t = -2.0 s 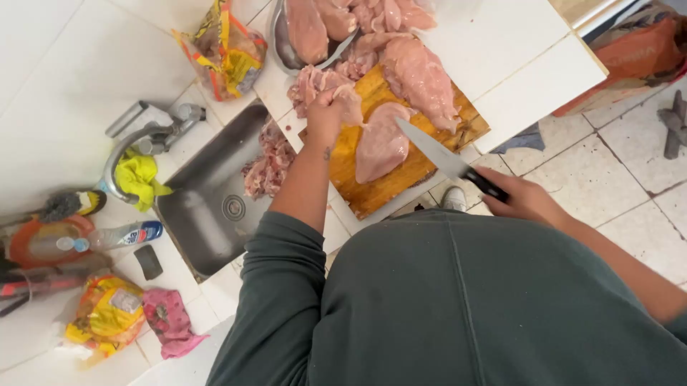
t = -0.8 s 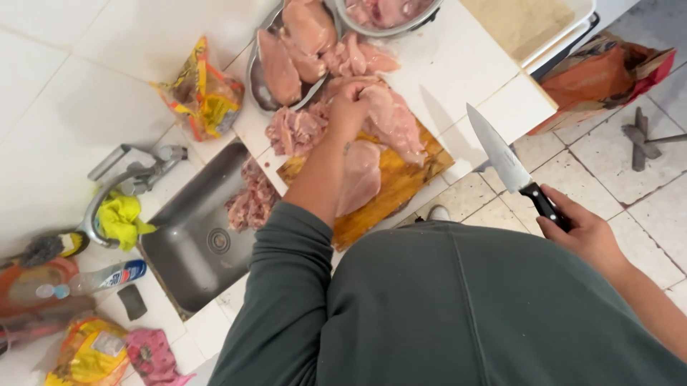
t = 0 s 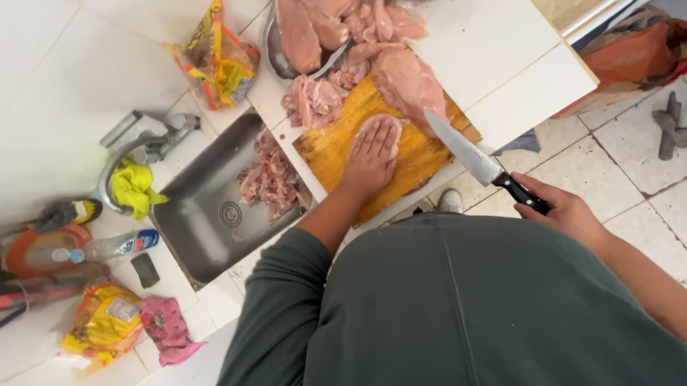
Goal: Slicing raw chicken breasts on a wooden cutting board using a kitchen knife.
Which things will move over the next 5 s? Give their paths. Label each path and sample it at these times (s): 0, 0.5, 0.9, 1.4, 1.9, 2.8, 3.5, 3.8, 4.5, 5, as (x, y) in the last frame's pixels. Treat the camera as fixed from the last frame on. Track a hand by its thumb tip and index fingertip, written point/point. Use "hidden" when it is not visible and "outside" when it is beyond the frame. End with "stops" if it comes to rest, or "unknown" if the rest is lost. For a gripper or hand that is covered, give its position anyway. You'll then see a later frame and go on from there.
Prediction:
black-handled kitchen knife: (486, 169) (470, 175) (463, 166) (427, 139) (416, 129) (402, 128) (404, 141) (406, 148) (462, 205) (465, 182)
left hand: (396, 159)/(392, 128) (378, 186)/(386, 153) (330, 211)/(327, 179) (395, 189)/(395, 137) stops
right hand: (523, 213)/(512, 177) (505, 216)/(493, 183) (496, 206)/(488, 175) (454, 171)/(449, 141) (443, 165)/(438, 135) (427, 162)/(422, 132) (430, 174)/(424, 143) (434, 180)/(427, 149) (499, 236)/(485, 213) (495, 219)/(488, 189)

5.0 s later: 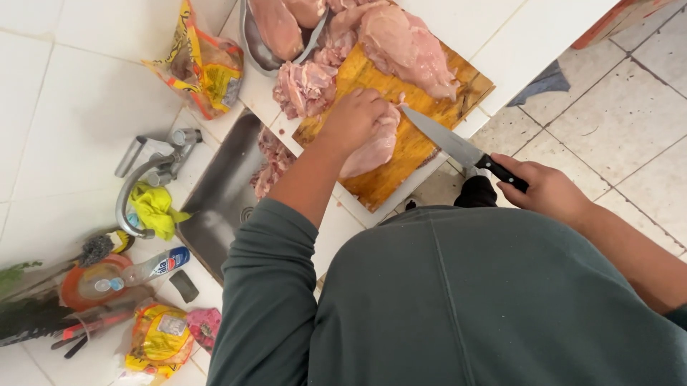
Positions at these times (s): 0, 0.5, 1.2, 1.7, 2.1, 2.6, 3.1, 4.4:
black-handled kitchen knife: (468, 152) (411, 133) (398, 128) (392, 115) (401, 131) (427, 165) (467, 161) (401, 139)
raw chicken breast fillet: (371, 142) (372, 136) (369, 129) (369, 123) (369, 123) (369, 123) (371, 138) (374, 124)
left hand: (378, 120)/(385, 114) (357, 146)/(359, 135) (382, 122)/(383, 96) (398, 167)/(388, 111) (398, 165)/(390, 110) (397, 165)/(389, 110) (381, 111)/(385, 105) (394, 148)/(396, 110)
right hand: (507, 188)/(495, 156) (448, 162)/(435, 130) (430, 156)/(418, 124) (421, 141)/(409, 110) (431, 159)/(426, 133) (459, 196)/(447, 160) (507, 198)/(494, 167) (428, 167)/(420, 134)

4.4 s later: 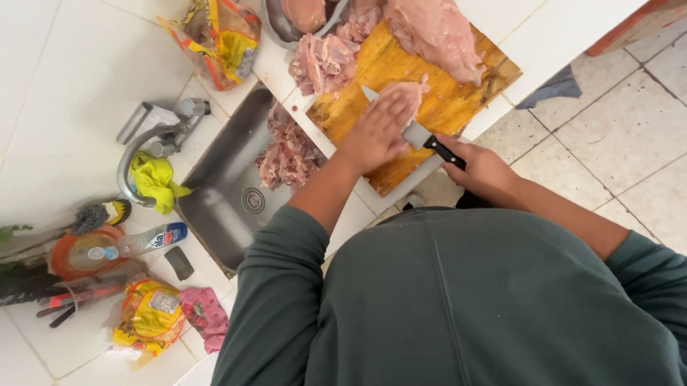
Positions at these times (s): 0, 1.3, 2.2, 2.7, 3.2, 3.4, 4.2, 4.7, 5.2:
black-handled kitchen knife: (416, 134) (418, 151) (481, 179) (447, 149) (411, 141) (410, 143) (399, 127) (410, 149) (424, 164)
raw chicken breast fillet: (391, 117) (391, 117) (386, 131) (387, 125) (391, 119) (392, 120) (384, 120) stops
left hand: (409, 143)/(415, 104) (413, 170)/(412, 108) (399, 108)/(402, 102) (347, 144)/(356, 135) (376, 122)/(375, 112) (414, 101)/(418, 88) (415, 168)/(413, 111) (416, 171)/(414, 111) (414, 182)/(413, 112)
right hand: (442, 166)/(436, 131) (448, 185)/(442, 153) (517, 219)/(507, 187) (478, 185)/(472, 152) (439, 173)/(432, 141) (437, 174)/(430, 141) (427, 159)/(419, 127) (439, 181)/(433, 152) (461, 193)/(447, 160)

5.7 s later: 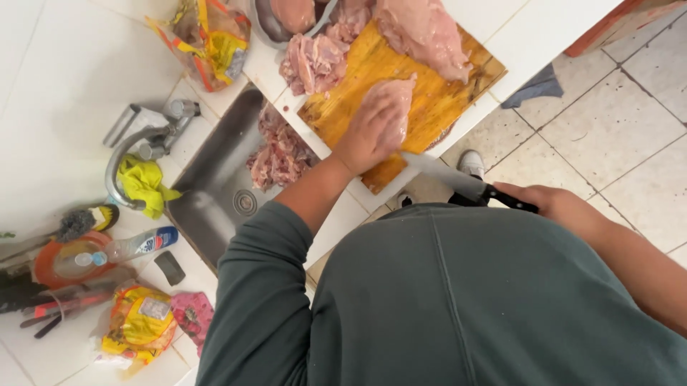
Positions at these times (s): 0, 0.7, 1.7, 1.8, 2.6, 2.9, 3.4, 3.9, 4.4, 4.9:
black-handled kitchen knife: (470, 187) (479, 152) (373, 141) (383, 149) (380, 167) (456, 161) (551, 160) (533, 147) (471, 143) (466, 151)
raw chicken breast fillet: (384, 116) (384, 116) (384, 116) (384, 116) (384, 116) (384, 116) (384, 116) (384, 116) (384, 116) (364, 118)
thin raw chicken slice: hidden (380, 121) (338, 115) (333, 114) (315, 85) (334, 77) (372, 10) (345, 17) hidden hidden
left hand: (404, 140)/(401, 108) (367, 123)/(378, 111) (336, 104)/(345, 88) (325, 98)/(337, 85) (321, 89)/(313, 70) (335, 55)/(332, 39) (381, 22)/(380, 4) (340, 67)/(339, 64) (332, 204)/(327, 178) (357, 146)/(358, 139)
right hand: (513, 220)/(497, 189) (513, 191)/(503, 158) (411, 170)/(393, 139) (423, 178)/(406, 151) (422, 192)/(400, 167) (491, 201)/(481, 167) (575, 215)/(577, 174) (564, 198)/(561, 158) (505, 187)/(497, 150) (496, 195)/(491, 158)

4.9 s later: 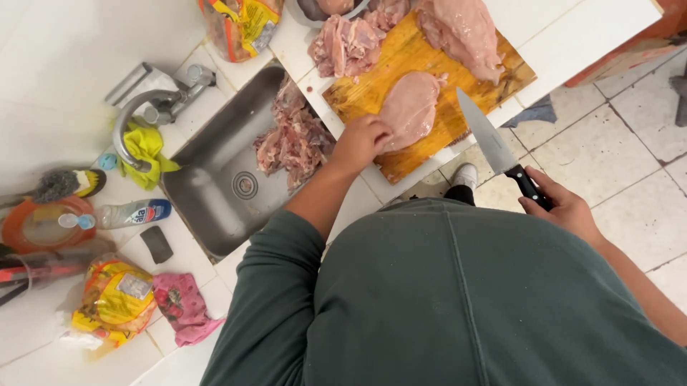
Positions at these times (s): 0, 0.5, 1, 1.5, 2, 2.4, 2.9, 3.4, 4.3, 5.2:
black-handled kitchen knife: (502, 160) (481, 136) (465, 114) (465, 110) (464, 107) (461, 103) (449, 96) (459, 128) (448, 135) (508, 176)
raw chicken breast fillet: (408, 112) (410, 115) (406, 120) (406, 120) (406, 120) (406, 120) (406, 120) (406, 120) (406, 120) (401, 131)
left hand: (390, 141)/(392, 134) (428, 148)/(432, 97) (421, 166)/(424, 106) (428, 168)/(433, 105) (426, 166)/(432, 105) (426, 165)/(432, 106) (424, 164)/(431, 106) (426, 164)/(430, 103) (427, 163)/(429, 101) (418, 112)/(424, 106)
right hand: (527, 207)/(527, 170) (501, 176)/(505, 143) (486, 154)/(488, 119) (487, 149)/(487, 115) (488, 145)/(487, 112) (487, 141)/(486, 109) (473, 133)/(470, 100) (483, 166)/(482, 133) (475, 171)/(471, 138) (540, 217)/(532, 185)

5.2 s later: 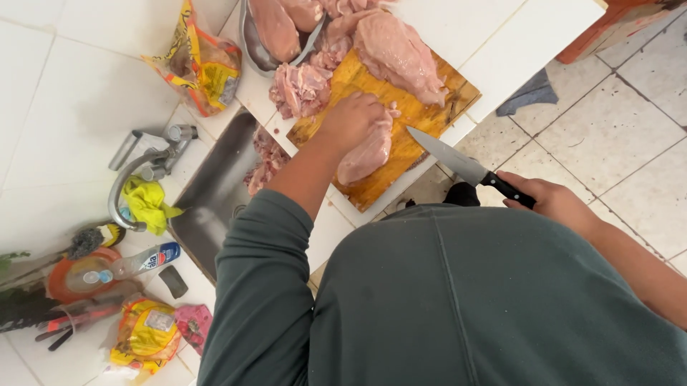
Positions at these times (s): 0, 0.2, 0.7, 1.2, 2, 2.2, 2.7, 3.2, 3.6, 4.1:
black-handled kitchen knife: (473, 172) (467, 164) (408, 133) (400, 131) (397, 123) (405, 131) (462, 173) (480, 162) (433, 142) (403, 139)
raw chicken breast fillet: (366, 146) (367, 145) (368, 141) (365, 132) (370, 131) (370, 131) (370, 131) (374, 145) (371, 142) (373, 134)
left hand: (377, 125)/(381, 119) (362, 134)/(372, 124) (359, 137)/(362, 129) (391, 128)/(391, 100) (403, 166)/(386, 113) (402, 166)/(388, 113) (387, 148)/(383, 113) (380, 126)/(384, 116) (354, 150)/(357, 142) (384, 121)/(381, 100)
right hand: (511, 207)/(498, 175) (506, 201)/(494, 169) (440, 164)/(432, 132) (433, 160)/(423, 129) (431, 148)/(418, 118) (443, 158)/(430, 128) (511, 198)/(489, 170) (518, 196)/(506, 162) (463, 176)/(457, 141) (431, 170)/(423, 136)

